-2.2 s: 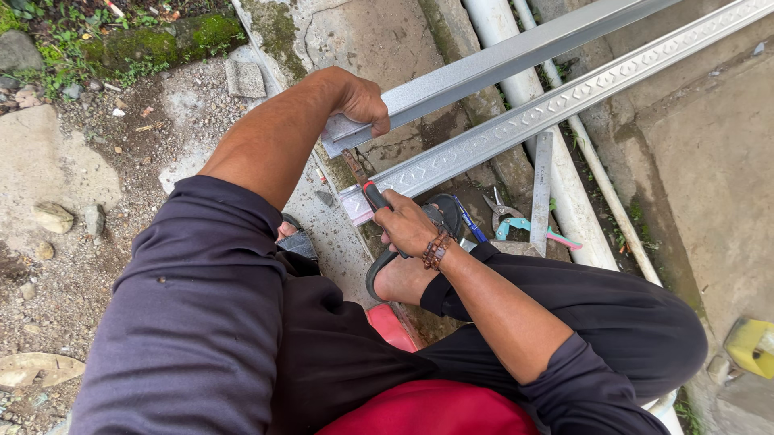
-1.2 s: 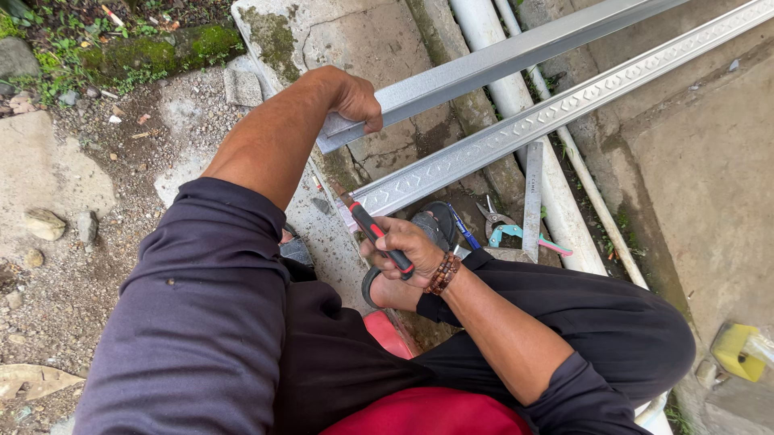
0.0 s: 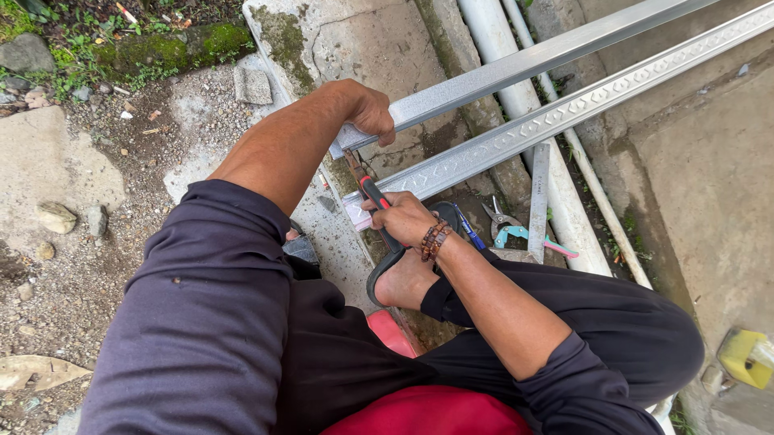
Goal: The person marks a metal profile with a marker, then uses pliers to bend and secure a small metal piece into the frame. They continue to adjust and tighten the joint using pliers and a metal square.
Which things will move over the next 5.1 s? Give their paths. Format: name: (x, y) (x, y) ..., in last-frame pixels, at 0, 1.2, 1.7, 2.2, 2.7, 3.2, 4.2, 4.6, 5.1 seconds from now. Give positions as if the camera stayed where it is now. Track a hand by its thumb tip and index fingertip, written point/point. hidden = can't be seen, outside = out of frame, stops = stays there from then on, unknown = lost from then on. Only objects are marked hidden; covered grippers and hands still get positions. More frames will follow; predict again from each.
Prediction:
silver metal channel profile: (508, 70) (489, 83) (488, 83) (484, 81) (482, 81) (485, 78) (482, 83) (484, 78) (491, 73)
red and black handled pliers: (373, 193) (366, 194) (367, 197) (357, 194) (363, 198) (367, 194) (360, 197) (359, 190) (351, 190)
right hand: (374, 223)/(365, 210) (352, 223)/(364, 225) (365, 223)/(363, 213) (351, 218)/(352, 222) (359, 227)/(356, 218) (362, 223)/(359, 217) (358, 220)/(361, 210) (351, 211)/(350, 215) (340, 208)/(360, 200)

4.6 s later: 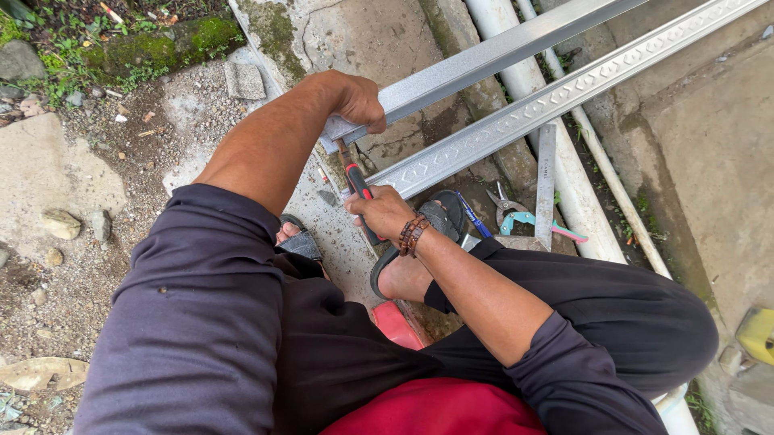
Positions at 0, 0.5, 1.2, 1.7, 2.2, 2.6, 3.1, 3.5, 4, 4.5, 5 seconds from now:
red and black handled pliers: (358, 182) (350, 183) (350, 187) (350, 188) (349, 188) (349, 187) (362, 189) (361, 194) (361, 199) (361, 196) (368, 191)
right hand: (350, 205)/(350, 208) (339, 203)/(360, 193) (340, 207)/(351, 205) (346, 213)/(342, 207) (338, 208)/(353, 216) (338, 204)/(356, 202) (353, 213)/(356, 211) (352, 213)/(369, 203) (352, 218)/(365, 223) (351, 213)/(368, 203) (359, 208)/(364, 212)

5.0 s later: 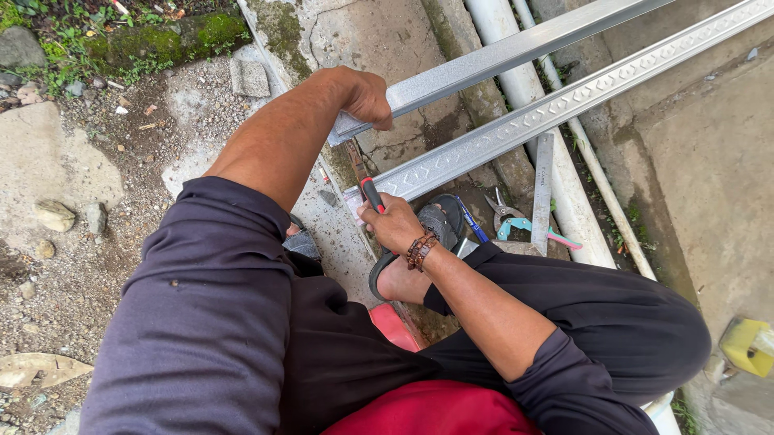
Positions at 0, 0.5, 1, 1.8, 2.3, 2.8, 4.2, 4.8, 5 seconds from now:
red and black handled pliers: (370, 192) (366, 191) (366, 196) (364, 193) (365, 196) (362, 193) (355, 199) (359, 199) (372, 195)
right hand: (360, 209)/(364, 213) (352, 210)/(372, 206) (357, 214)/(373, 208) (353, 209)/(366, 218) (356, 216)/(362, 216) (352, 210)/(363, 220) (344, 219)/(353, 221) (351, 221)/(356, 224) (362, 218)/(365, 216)

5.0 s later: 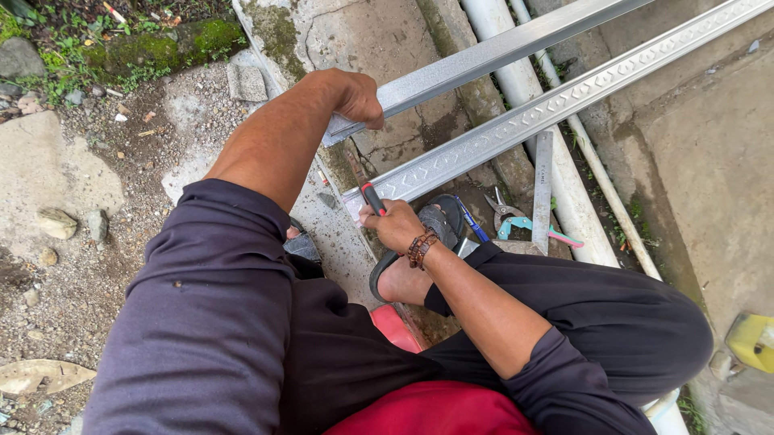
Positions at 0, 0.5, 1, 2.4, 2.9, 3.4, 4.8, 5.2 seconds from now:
silver metal channel profile: (486, 57) (488, 60) (491, 60) (538, 54) (523, 64) (529, 57) (525, 60) (523, 61)
red and black handled pliers: (371, 197) (366, 191) (364, 193) (364, 201) (366, 205) (394, 209) (388, 207) (383, 208)
left hand: (372, 129)/(366, 114) (371, 134)/(366, 121) (374, 134)/(366, 125) (362, 113)/(359, 79) (356, 119)/(357, 101) (359, 109)/(358, 92) (358, 105)/(370, 104) (355, 102)/(366, 102)
right hand: (362, 220)/(365, 217) (355, 210)/(367, 214) (357, 214)/(360, 205) (365, 224)/(375, 230) (367, 233)/(374, 232) (396, 240)/(395, 239) (395, 242)/(375, 218) (392, 242)/(376, 230)

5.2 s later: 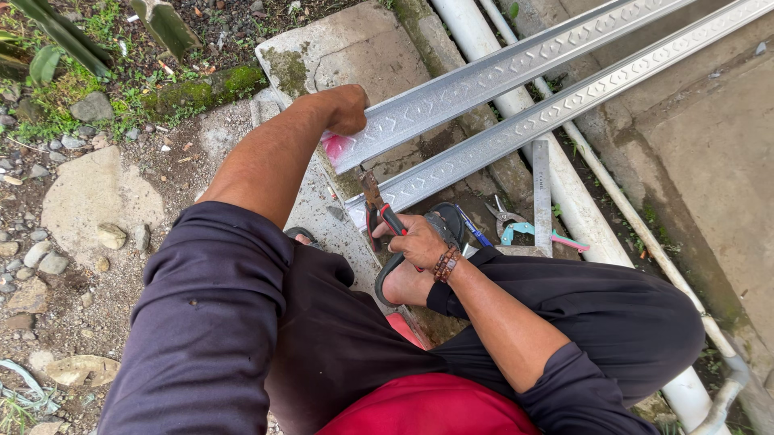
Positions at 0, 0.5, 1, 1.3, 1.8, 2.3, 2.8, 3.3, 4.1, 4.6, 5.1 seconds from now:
silver metal channel profile: (498, 74) (505, 70) (516, 75) (528, 72) (518, 75) (529, 61) (537, 29) (517, 38) (516, 48) (513, 53) (514, 56)
red and black handled pliers: (382, 214) (406, 180) (431, 176) (418, 168) (407, 167) (417, 155) (406, 183) (373, 196) (378, 180) stops
left hand: (352, 121)/(364, 121) (368, 130)/(371, 124) (369, 135)/(374, 133) (379, 147)/(362, 133) (311, 100)/(349, 160) (357, 100)/(371, 137) (350, 93)/(346, 125) (358, 104)/(343, 126) (366, 112)/(351, 123) (366, 115)/(351, 127) (367, 120)/(354, 124)
right hand: (392, 246)/(377, 234) (414, 223)/(403, 216) (421, 155)/(420, 164) (408, 146)/(411, 148) (407, 146)/(410, 146) (417, 133)/(418, 134) (395, 177)/(394, 175) (372, 219)/(365, 215) (381, 198)/(371, 195) (377, 196)/(371, 197) (368, 195)/(378, 186)

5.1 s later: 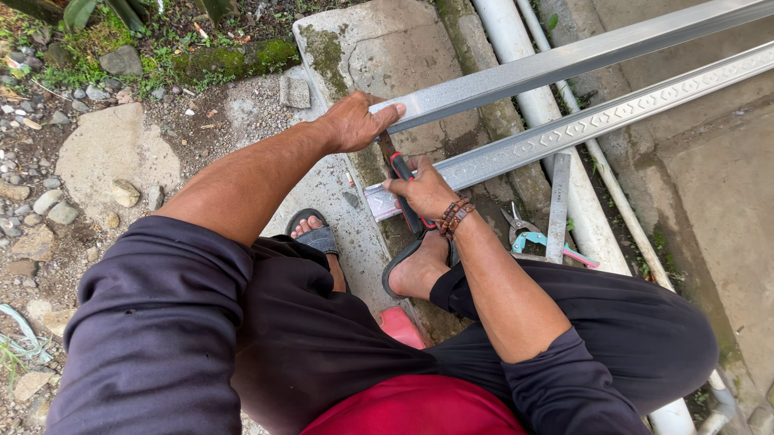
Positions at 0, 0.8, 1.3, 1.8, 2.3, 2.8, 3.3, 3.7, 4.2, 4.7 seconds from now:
silver metal channel profile: (559, 64) (548, 69) (538, 74) (553, 64) (551, 65) (550, 64) (545, 63) (538, 67) (523, 67) (512, 72)
red and black handled pliers: (400, 173) (397, 178) (395, 177) (399, 179) (394, 176) (397, 179) (388, 183) (388, 189) stops
left hand: (402, 109)/(385, 112) (397, 104)/(379, 129) (394, 107)/(371, 127) (396, 101)/(376, 121) (397, 101)/(375, 123) (395, 102)/(377, 114) (393, 101)/(377, 108) (391, 92)/(370, 126) (385, 83)/(370, 109) (387, 87)/(368, 113)
right hand: (391, 184)/(401, 177) (392, 200)/(391, 196) (388, 192)/(387, 198) (396, 201)/(382, 189) (387, 193)/(385, 194) (388, 194)/(390, 203) (375, 198)/(384, 200) (378, 210)/(380, 204) (373, 209)/(380, 199) (373, 206)/(376, 212)

